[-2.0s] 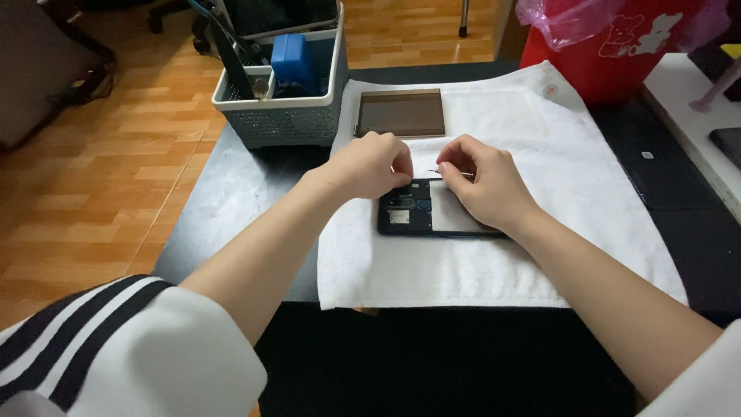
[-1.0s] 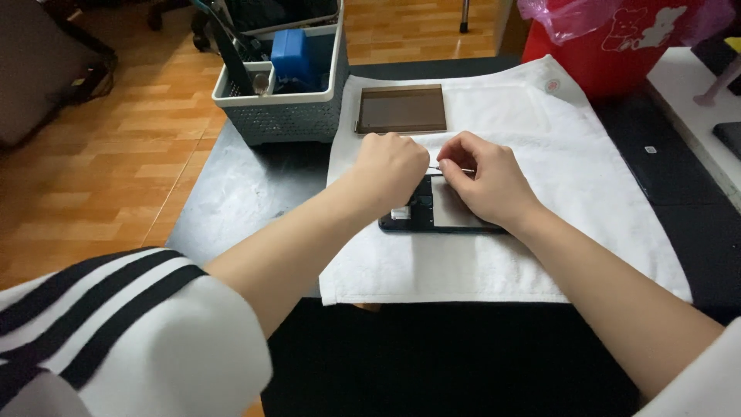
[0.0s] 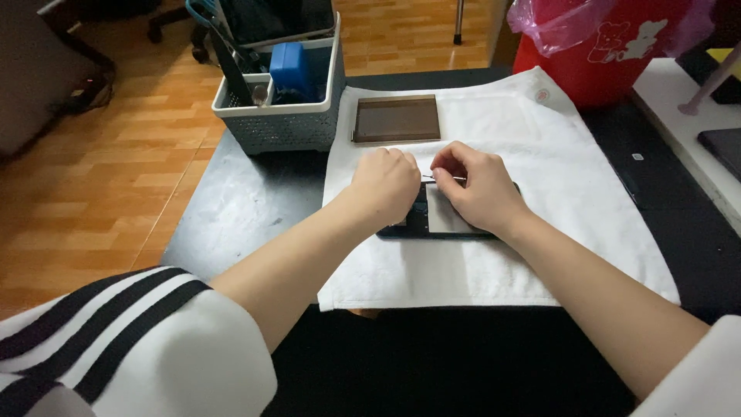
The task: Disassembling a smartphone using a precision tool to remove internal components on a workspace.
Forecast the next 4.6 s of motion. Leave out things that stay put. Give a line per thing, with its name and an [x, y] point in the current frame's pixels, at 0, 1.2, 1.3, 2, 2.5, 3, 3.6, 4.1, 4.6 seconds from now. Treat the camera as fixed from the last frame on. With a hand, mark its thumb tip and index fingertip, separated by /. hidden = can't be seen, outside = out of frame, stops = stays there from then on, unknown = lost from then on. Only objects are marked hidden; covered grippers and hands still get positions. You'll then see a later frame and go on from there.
small metal precision screwdriver: [445, 178] [447, 175] [446, 174] [430, 164] [426, 161] [424, 169] [429, 166] [435, 166] [425, 163]
left hand: [401, 189]/[398, 178] [358, 135]/[354, 129] [358, 136]/[356, 133] [363, 138]/[360, 124] [394, 177]/[391, 177] [391, 163]/[396, 149] [426, 160]/[423, 155] [432, 156]/[440, 145] [439, 156]/[426, 162]
right hand: [436, 172]/[435, 168] [439, 170]/[436, 164] [435, 172]/[437, 166] [421, 159]/[426, 170] [413, 164]/[424, 179] [412, 163]/[416, 184] [411, 171]/[426, 170] [417, 176]/[419, 185] [422, 173]/[427, 171]

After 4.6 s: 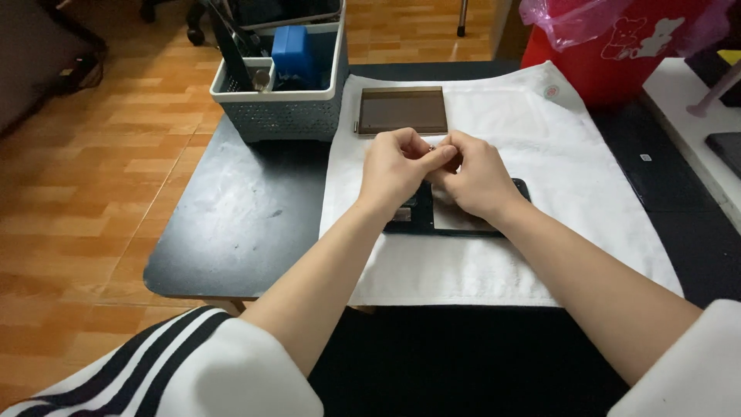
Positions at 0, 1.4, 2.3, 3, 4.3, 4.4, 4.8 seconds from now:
black smartphone with back removed: [452, 208] [452, 208] [452, 208] [452, 208] [452, 208] [458, 207] [472, 151]
small metal precision screwdriver: [434, 156] [409, 163] [412, 164] [414, 167] [478, 163] [483, 160] [560, 78]
left hand: [450, 150]/[435, 156] [406, 179]/[404, 166] [407, 180]/[409, 168] [406, 180]/[411, 170] [433, 214]/[418, 174] [434, 219]/[417, 179] [439, 157]/[438, 146]
right hand: [431, 167]/[436, 165] [422, 165]/[406, 143] [429, 162]/[416, 157] [431, 167]/[414, 158] [480, 151]/[475, 160] [490, 150]/[481, 153] [573, 71]/[546, 73]

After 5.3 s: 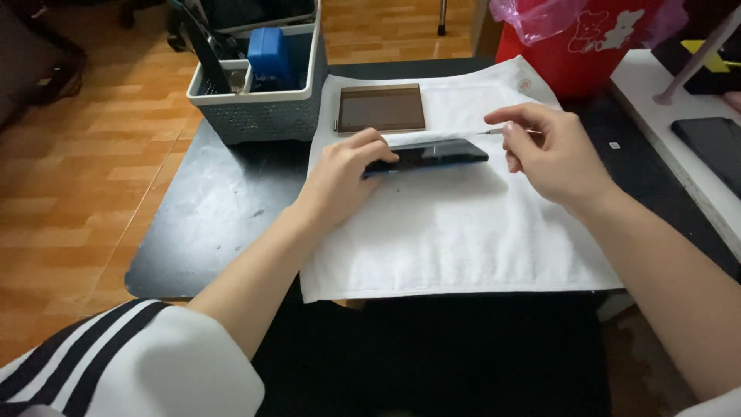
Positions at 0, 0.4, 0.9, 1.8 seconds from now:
black smartphone with back removed: [417, 156] [370, 135] [315, 163] [410, 192]
small metal precision screwdriver: [500, 131] [419, 163] [391, 154] [363, 85]
left hand: [375, 176]/[393, 162] [349, 119]/[333, 104] [286, 146]/[278, 144] [375, 165]/[369, 168]
right hand: [508, 127]/[485, 122] [434, 185]/[415, 189] [393, 190]/[396, 189] [357, 112]/[364, 120]

